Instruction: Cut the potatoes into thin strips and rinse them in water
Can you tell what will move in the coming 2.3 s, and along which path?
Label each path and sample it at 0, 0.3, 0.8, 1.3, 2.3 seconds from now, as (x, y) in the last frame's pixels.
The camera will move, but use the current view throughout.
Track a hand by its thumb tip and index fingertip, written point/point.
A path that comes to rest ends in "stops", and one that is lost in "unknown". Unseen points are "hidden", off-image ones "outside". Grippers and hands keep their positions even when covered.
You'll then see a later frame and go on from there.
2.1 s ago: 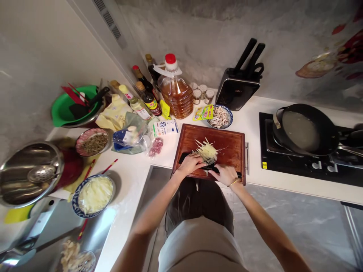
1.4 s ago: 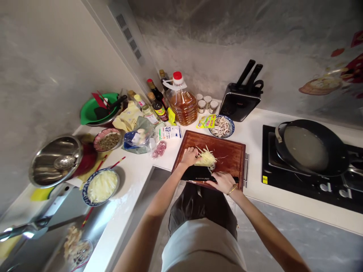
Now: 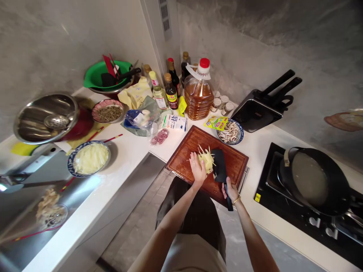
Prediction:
black cleaver: (220, 168) (220, 166) (225, 164) (212, 164) (212, 164)
blue and white patterned bowl: (90, 159) (90, 159) (90, 159) (69, 164) (117, 165)
small heap of potato strips: (206, 160) (207, 161) (206, 163) (200, 164) (200, 164)
large heap of potato strips: (91, 158) (91, 158) (91, 158) (72, 163) (120, 162)
left hand: (202, 161)/(195, 152) (203, 159)/(202, 150) (212, 164)/(208, 149) (91, 157)/(100, 151) (132, 162)/(117, 149)
right hand: (227, 177)/(221, 187) (227, 179)/(223, 187) (225, 178)/(229, 177) (130, 164)/(136, 157) (130, 175)/(137, 162)

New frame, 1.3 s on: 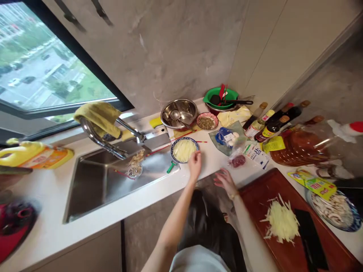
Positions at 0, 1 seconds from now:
blue and white patterned bowl: (185, 150) (207, 168)
large heap of potato strips: (184, 150) (208, 166)
left hand: (200, 154)/(201, 151) (219, 173)/(213, 156)
right hand: (218, 175)/(220, 169) (215, 184)/(219, 174)

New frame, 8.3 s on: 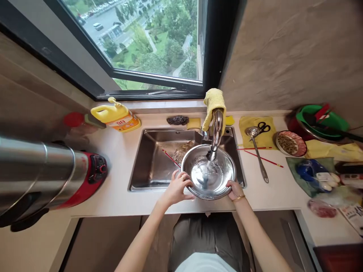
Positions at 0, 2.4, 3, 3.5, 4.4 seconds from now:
blue and white patterned bowl: hidden (229, 166) (228, 164) (238, 165) (252, 166)
steel basin with red outside: (208, 172) (218, 181) (213, 181) (206, 182) (205, 181)
large heap of potato strips: hidden (213, 177) (207, 183) (198, 188) (201, 182)
left hand: (194, 195)/(192, 185) (200, 189)/(197, 176) (198, 191)/(193, 177) (191, 195)/(186, 182) (190, 194)/(187, 182)

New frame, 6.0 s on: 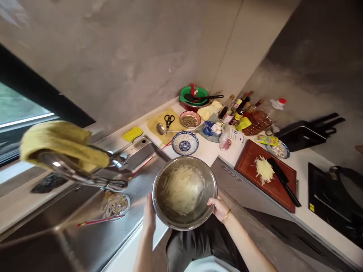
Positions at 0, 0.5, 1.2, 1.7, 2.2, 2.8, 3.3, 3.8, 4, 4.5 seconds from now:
steel basin with red outside: (185, 193) (232, 167) (242, 163) (242, 162) (240, 162) (237, 162) (234, 162) (239, 163) (241, 163) (237, 163)
small heap of potato strips: (264, 169) (264, 169) (264, 166) (237, 156) hidden hidden hidden hidden hidden hidden
large heap of potato strips: (183, 190) (232, 165) (242, 160) (237, 159) (237, 158) (237, 160) (237, 161) (240, 161) (241, 161) (238, 161)
left hand: (151, 190)/(158, 189) (223, 179)/(221, 176) (237, 175)/(232, 172) stops
right hand: (209, 203)/(209, 196) (260, 170)/(257, 164) (268, 161)/(267, 158) (237, 162)/(236, 152) (232, 174)/(227, 162) (256, 159)/(259, 156) (254, 174)/(265, 165) (265, 160)/(263, 161) (265, 156)/(262, 155) (267, 156)/(262, 152)

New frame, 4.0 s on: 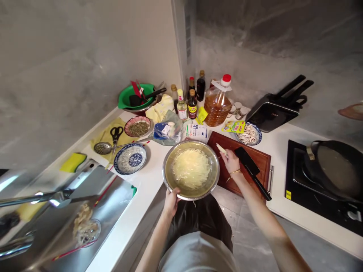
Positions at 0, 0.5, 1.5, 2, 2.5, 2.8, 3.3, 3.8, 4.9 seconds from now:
steel basin with red outside: (191, 170) (188, 169) (184, 169) (185, 169) (188, 169) (187, 169) (187, 168) (187, 169) (168, 179)
large heap of potato strips: (191, 167) (189, 167) (188, 167) (188, 166) (187, 167) (189, 168) (189, 167) (189, 167) (170, 177)
left hand: (181, 190)/(177, 187) (179, 191)/(176, 188) (176, 191)/(175, 187) (177, 190)/(175, 187) (177, 190)/(174, 187) (177, 189)/(174, 187) (176, 188)/(173, 185) (177, 188)/(174, 185) (164, 204)/(161, 201)
right hand: (220, 154)/(220, 151) (220, 154)/(219, 149) (213, 164)/(221, 156) (216, 165)/(222, 162) unknown

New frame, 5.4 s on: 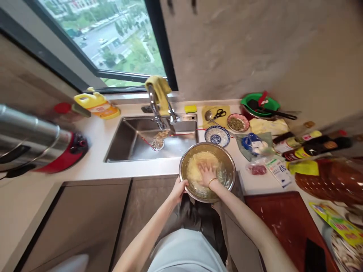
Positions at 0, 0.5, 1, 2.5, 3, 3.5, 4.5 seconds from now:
steel basin with red outside: (207, 172) (158, 144) (162, 140) (170, 144) stops
large heap of potato strips: (204, 168) (159, 146) (163, 142) (173, 145) stops
left hand: (188, 185)/(188, 177) (144, 155)/(148, 150) (151, 148)/(154, 145) (172, 148)/(174, 145) (166, 146)/(168, 144) (171, 151)/(174, 147) (172, 145)/(172, 141)
right hand: (199, 182)/(200, 163) (176, 131)/(175, 129) (172, 131)/(172, 130) (175, 144)/(176, 142) (174, 147)/(175, 144) (176, 146)/(177, 146) (177, 146)/(175, 145)

